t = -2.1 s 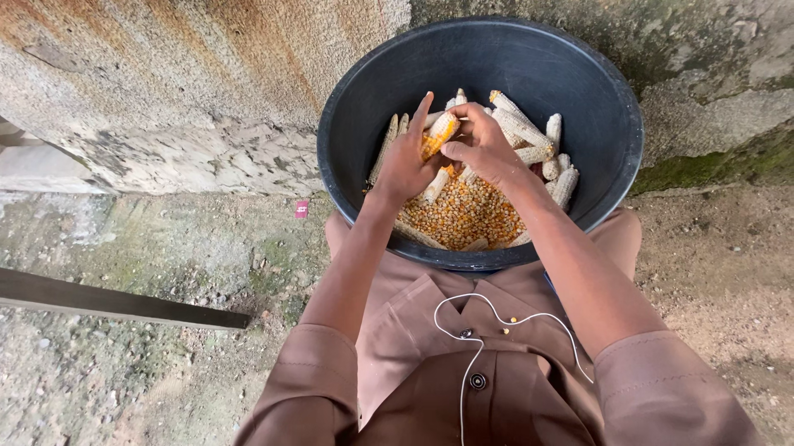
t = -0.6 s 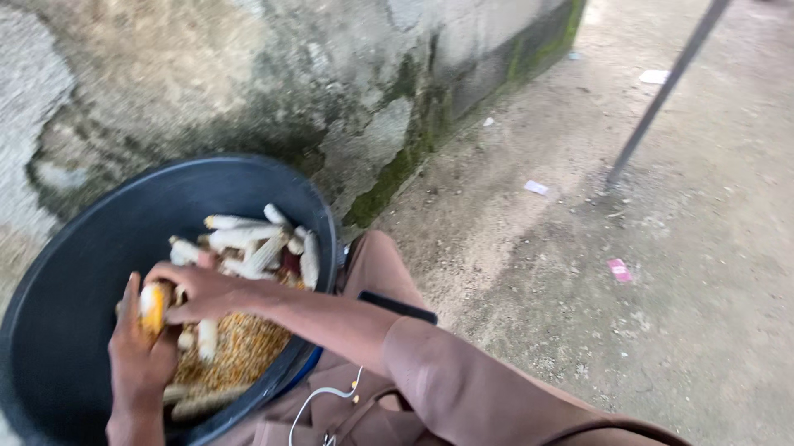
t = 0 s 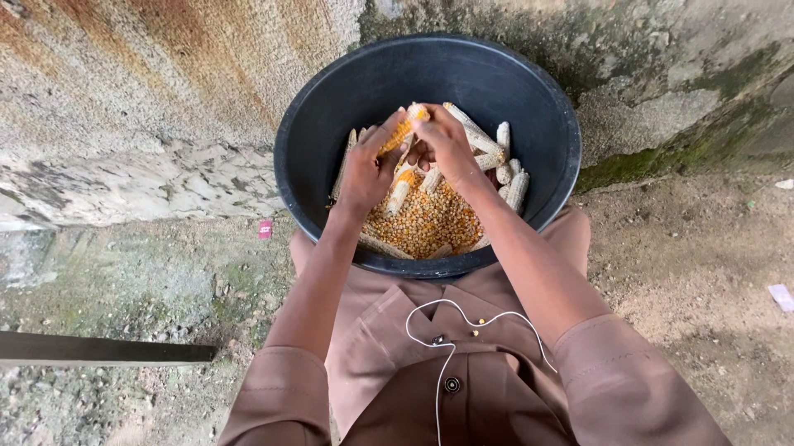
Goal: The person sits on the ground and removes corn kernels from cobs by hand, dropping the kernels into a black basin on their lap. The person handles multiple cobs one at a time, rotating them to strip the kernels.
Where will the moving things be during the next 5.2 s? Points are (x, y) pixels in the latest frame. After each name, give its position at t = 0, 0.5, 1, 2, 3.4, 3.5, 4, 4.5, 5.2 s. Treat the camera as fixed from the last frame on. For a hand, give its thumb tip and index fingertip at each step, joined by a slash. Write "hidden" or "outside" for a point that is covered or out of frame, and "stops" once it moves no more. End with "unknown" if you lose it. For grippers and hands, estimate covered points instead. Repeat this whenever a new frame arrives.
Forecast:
partly shelled yellow corn cob: (403, 129) (413, 117) (415, 128) stops
left hand: (402, 148)/(402, 111) (406, 140)/(408, 106) (414, 142)/(405, 121) (420, 147)/(411, 121) (411, 151)/(413, 116) (411, 151)/(416, 115) (412, 153)/(420, 117) (410, 154)/(419, 118) (410, 152)/(412, 115)
right hand: (419, 120)/(413, 111) (436, 118)/(416, 111) (428, 115)/(423, 118) (426, 110)/(436, 123) (424, 131)/(428, 120) (423, 128)/(429, 123) (423, 127)/(433, 122) (422, 132)/(433, 120) (421, 137)/(428, 117)

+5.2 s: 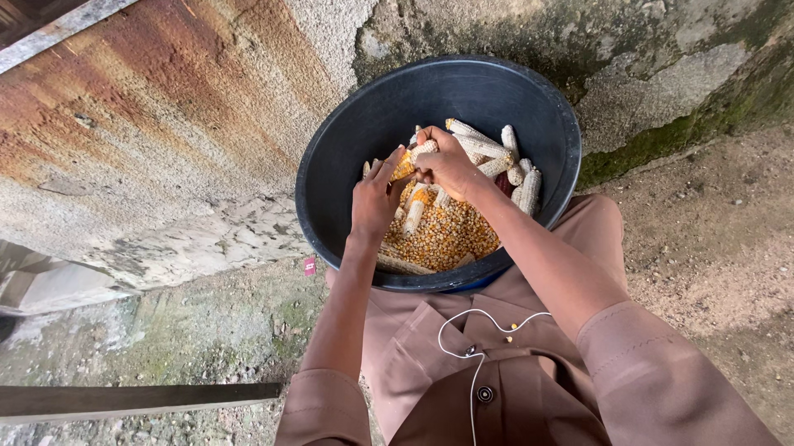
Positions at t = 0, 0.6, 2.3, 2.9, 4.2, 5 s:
partly shelled yellow corn cob: (413, 159) (415, 161) (397, 168) (392, 186) (395, 167) (393, 162)
right hand: (415, 164)/(420, 145) (416, 169)/(420, 148) (408, 144)/(424, 175) (399, 155)/(414, 175) (411, 136)/(421, 164) (415, 133)/(419, 149)

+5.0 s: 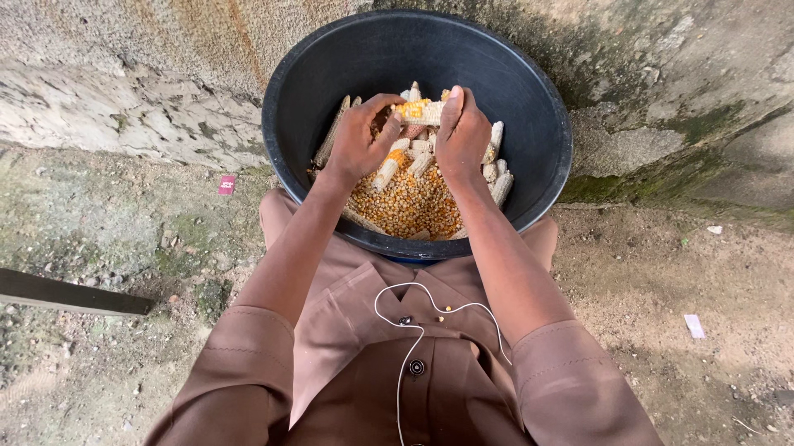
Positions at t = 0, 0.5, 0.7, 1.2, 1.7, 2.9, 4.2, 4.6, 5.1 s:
partly shelled yellow corn cob: (419, 113) (423, 110) (424, 113) (421, 117) (420, 119) (392, 105) (405, 114) (415, 113) (417, 123)
left hand: (400, 117)/(402, 103) (405, 118)/(409, 103) (402, 121)/(405, 110) (409, 130)/(409, 106) (398, 127)/(404, 112) (395, 125)/(370, 55) (403, 135)/(401, 68) (414, 136)/(410, 75) (418, 123)/(399, 116)
right hand: (456, 91)/(446, 110) (456, 90)/(445, 112) (453, 91)/(445, 116) (446, 96)/(444, 121) (444, 96)/(441, 119) (407, 114)/(402, 135) (417, 130)/(406, 133) (428, 119)/(408, 130) (440, 95)/(436, 135)

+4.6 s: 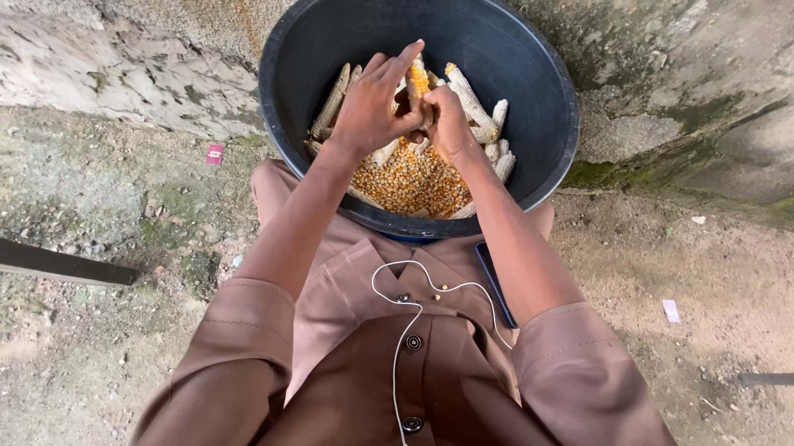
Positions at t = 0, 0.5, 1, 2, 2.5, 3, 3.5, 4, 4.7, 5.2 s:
partly shelled yellow corn cob: (418, 82) (420, 93) (420, 102) (416, 92) (414, 95) (401, 99) (401, 94) (407, 96) stops
left hand: (417, 107)/(415, 39) (423, 92)/(402, 84) (420, 101)/(398, 97) (429, 104)/(418, 69) (406, 105)/(410, 70) (404, 109)/(404, 84) (414, 108)/(407, 82) (402, 106)/(411, 80) (405, 107)/(417, 86) (404, 109)/(416, 93)
right hand: (432, 90)/(409, 101) (445, 64)/(438, 107) (442, 70)/(435, 112) (444, 69)/(413, 95) (442, 70)/(424, 87) (427, 76)/(422, 76) (423, 77)/(426, 76) stops

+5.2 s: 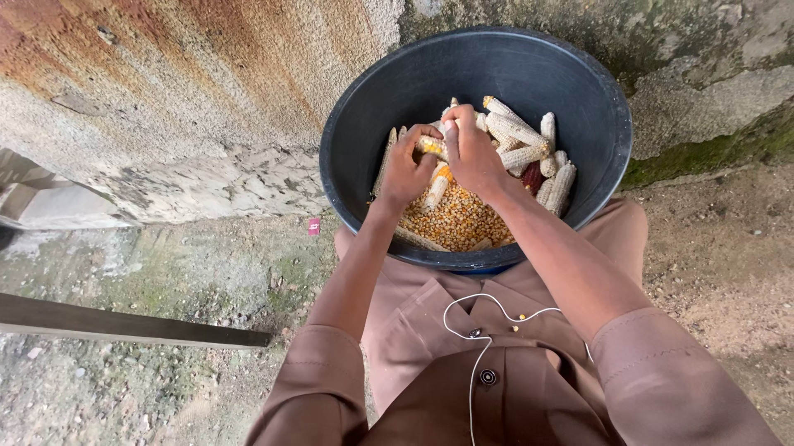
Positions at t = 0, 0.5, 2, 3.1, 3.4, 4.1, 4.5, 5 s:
left hand: (432, 154)/(440, 138) (433, 154)/(438, 139) (437, 138)/(439, 140) (439, 127)/(444, 134) (414, 136)/(420, 118) (421, 120)/(437, 135) (439, 135)/(434, 104) (445, 144)/(435, 119)
right hand: (447, 125)/(449, 121) (445, 126)/(446, 121) (451, 123)/(447, 119) (456, 112)/(453, 106) (447, 135)/(436, 123) (453, 115)/(445, 112) (463, 110)/(456, 110) (464, 110)/(455, 110)

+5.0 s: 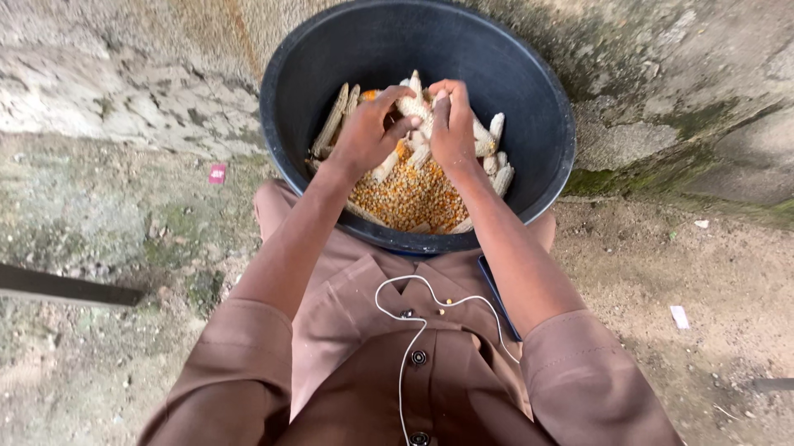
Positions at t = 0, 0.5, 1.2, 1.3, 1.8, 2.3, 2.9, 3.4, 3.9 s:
white corn cob with orange-kernel tip: (388, 162) (395, 148) (424, 93) (410, 95) (392, 101) (403, 108) (405, 120) stops
left hand: (418, 120)/(412, 91) (382, 93)/(376, 72) (410, 104)/(403, 81) (395, 87)/(391, 79) (386, 89)/(384, 57) (389, 113)/(387, 72) (390, 124)/(403, 75) stops
right hand: (444, 90)/(433, 88) (399, 187)/(367, 173) (463, 62)/(442, 90) (438, 72)/(421, 100) (403, 99)/(393, 131) (399, 124)/(410, 105) (410, 120)/(394, 120) stops

